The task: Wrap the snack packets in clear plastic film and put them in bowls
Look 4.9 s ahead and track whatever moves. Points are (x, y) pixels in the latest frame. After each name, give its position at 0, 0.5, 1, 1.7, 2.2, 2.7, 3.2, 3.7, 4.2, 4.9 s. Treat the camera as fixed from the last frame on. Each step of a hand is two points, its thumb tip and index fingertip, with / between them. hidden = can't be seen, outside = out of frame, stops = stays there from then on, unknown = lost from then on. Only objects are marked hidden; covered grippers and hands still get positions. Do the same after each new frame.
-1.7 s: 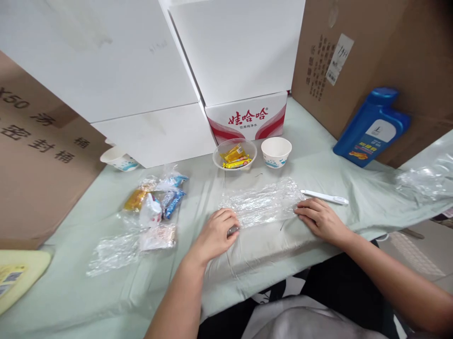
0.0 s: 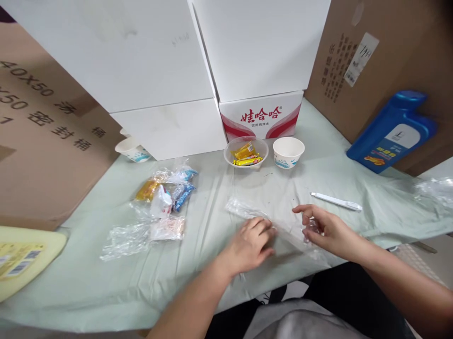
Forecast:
clear plastic film: (276, 228) (266, 211) (263, 208) (257, 203) (268, 213) (268, 212) (264, 210) (268, 186) (245, 153) hidden
clear plastic film: (178, 170) (178, 170) (178, 170) (178, 170) (178, 170) (178, 170) (178, 170) (178, 170) (178, 170) (197, 177)
light blue snack packet: (187, 175) (187, 175) (187, 175) (187, 175) (187, 175) (187, 175) (187, 175) (187, 175) (187, 175) (202, 179)
left hand: (273, 249)/(280, 232) (265, 249)/(269, 244) (266, 248)/(270, 244) (254, 217)/(257, 217) (262, 229)/(268, 227) (263, 227)/(271, 220) (264, 226)/(270, 221) (258, 223)/(260, 224) (264, 232)/(261, 225) (261, 231)/(261, 223)
right hand: (304, 230)/(306, 227) (265, 185)/(264, 192) (265, 203)/(257, 198) (271, 231)/(267, 224) (272, 219)/(268, 220) (268, 205)/(270, 206) (270, 213)/(261, 211) (276, 188)/(267, 190) (241, 154)/(238, 153) (212, 179)/(200, 174)

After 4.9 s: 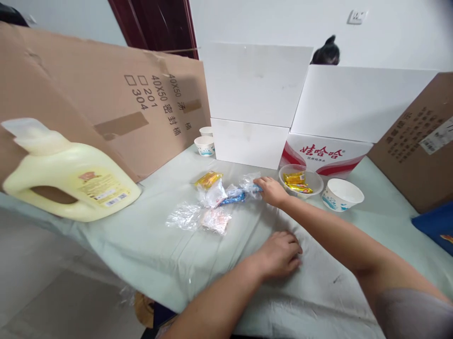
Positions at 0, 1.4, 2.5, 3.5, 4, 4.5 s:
clear plastic film: (248, 185) (310, 229) (308, 239) (311, 238) (311, 269) (307, 270)
light blue snack packet: (253, 188) (323, 248) (349, 248) (383, 248) (383, 248) (337, 248)
left hand: (301, 265)/(302, 256) (299, 241)/(304, 238) (290, 224)/(286, 221) (303, 264)/(305, 273) (293, 248)/(305, 231) (303, 253)/(314, 238)
right hand: (262, 191)/(252, 183) (339, 253)/(326, 240) (352, 245)/(341, 246) (359, 269)/(351, 276) (339, 255)/(337, 236) (329, 257)/(324, 230)

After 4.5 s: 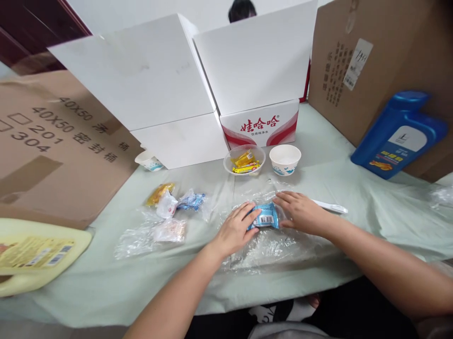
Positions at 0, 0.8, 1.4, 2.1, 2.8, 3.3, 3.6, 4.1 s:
clear plastic film: (263, 240) (261, 230) (264, 220) (260, 206) (260, 216) (259, 214) (264, 213) (265, 215)
light blue snack packet: (264, 217) (247, 163) stops
left hand: (255, 227)/(261, 211) (254, 199)/(257, 196) (230, 209)/(230, 199) (230, 238)/(231, 240) (229, 208)/(230, 203) (225, 205)/(227, 198) (256, 232)/(260, 217) (257, 237)/(261, 213)
right hand: (280, 221)/(274, 199) (279, 234)/(273, 200) (298, 212)/(293, 184) (308, 221)/(302, 227) (292, 199)/(290, 196) (292, 195)/(292, 195) (293, 196)/(294, 195) (279, 221)/(272, 208)

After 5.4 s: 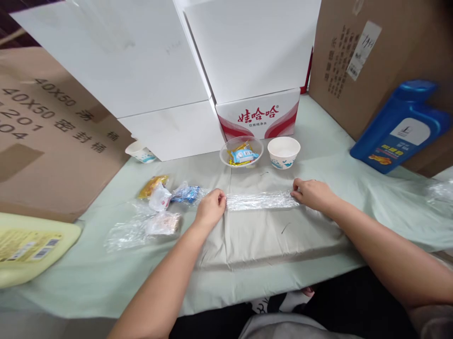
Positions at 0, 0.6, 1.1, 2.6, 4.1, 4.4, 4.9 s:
clear plastic film: (260, 201) (273, 224) (276, 213) (266, 210) (263, 211) (263, 215) (281, 154)
dark blue snack packet: (186, 195) (186, 195) (186, 195) (186, 195) (198, 198) (208, 199) (228, 198)
clear plastic film: (189, 194) (189, 194) (189, 194) (189, 194) (194, 198) (204, 198) (224, 200)
left hand: (223, 197)/(225, 198) (261, 229)/(267, 218) (272, 253)/(285, 233) (260, 219)/(260, 205) (190, 194)/(188, 184) (199, 194)/(206, 194) (226, 203)/(228, 194)
right hand: (294, 191)/(295, 190) (306, 232)/(288, 232) (275, 187)/(271, 192) (269, 203)/(270, 203) (274, 209)/(272, 214) (274, 212)/(266, 218) (290, 148)/(280, 149)

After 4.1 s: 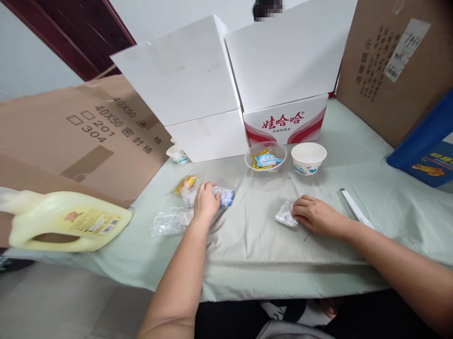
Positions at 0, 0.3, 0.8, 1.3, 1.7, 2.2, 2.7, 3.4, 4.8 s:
clear plastic film: (286, 215) (285, 219) (305, 160) (308, 157) stops
dark blue snack packet: (224, 197) (232, 198) (251, 199) (281, 211) (281, 213) (284, 216) (291, 199) (290, 200) (282, 205)
clear plastic film: (222, 196) (232, 196) (252, 197) (283, 209) (283, 209) (287, 212) (292, 198) (288, 195) (276, 222)
white utility knife: (356, 209) (356, 209) (356, 209) (361, 209) (359, 203) (357, 197) stops
left hand: (217, 193)/(216, 183) (225, 194)/(231, 194) (249, 203)/(251, 195) (284, 227)/(286, 219) (270, 214)/(271, 210) (277, 219)/(276, 214) (240, 200)/(241, 194) (262, 204)/(266, 201) (268, 219)/(270, 216)
right hand: (296, 214)/(294, 220) (296, 217)/(288, 222) (315, 154)/(305, 155) (353, 205)/(349, 198) (300, 215)/(288, 209) (298, 222)/(296, 188) (339, 187)/(331, 173) (312, 199)/(308, 195) (294, 211)/(281, 200)

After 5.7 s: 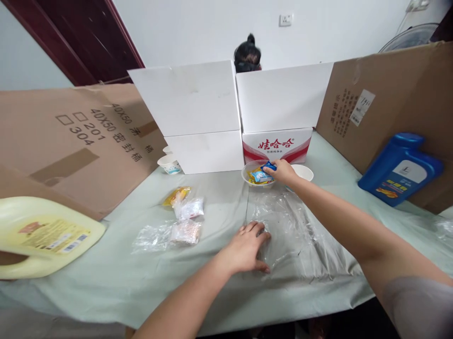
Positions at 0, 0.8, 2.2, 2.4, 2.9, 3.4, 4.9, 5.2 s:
clear plastic film: (276, 226) (277, 236) (278, 223) (278, 223) (280, 220) (280, 221) (277, 215) (275, 226)
left hand: (269, 273)/(271, 237) (250, 226)/(254, 223) (253, 230)/(250, 216) (251, 231)/(245, 217) (248, 226)/(247, 213) (253, 220)/(252, 209) (243, 223)/(245, 224) (243, 223)/(244, 225)
right hand: (264, 167)/(270, 164) (311, 277)/(288, 239) (306, 229)/(306, 218) (310, 226)/(307, 217) (311, 213)/(309, 207) (309, 215)/(308, 207) (309, 230)/(307, 234) (308, 221)/(305, 225)

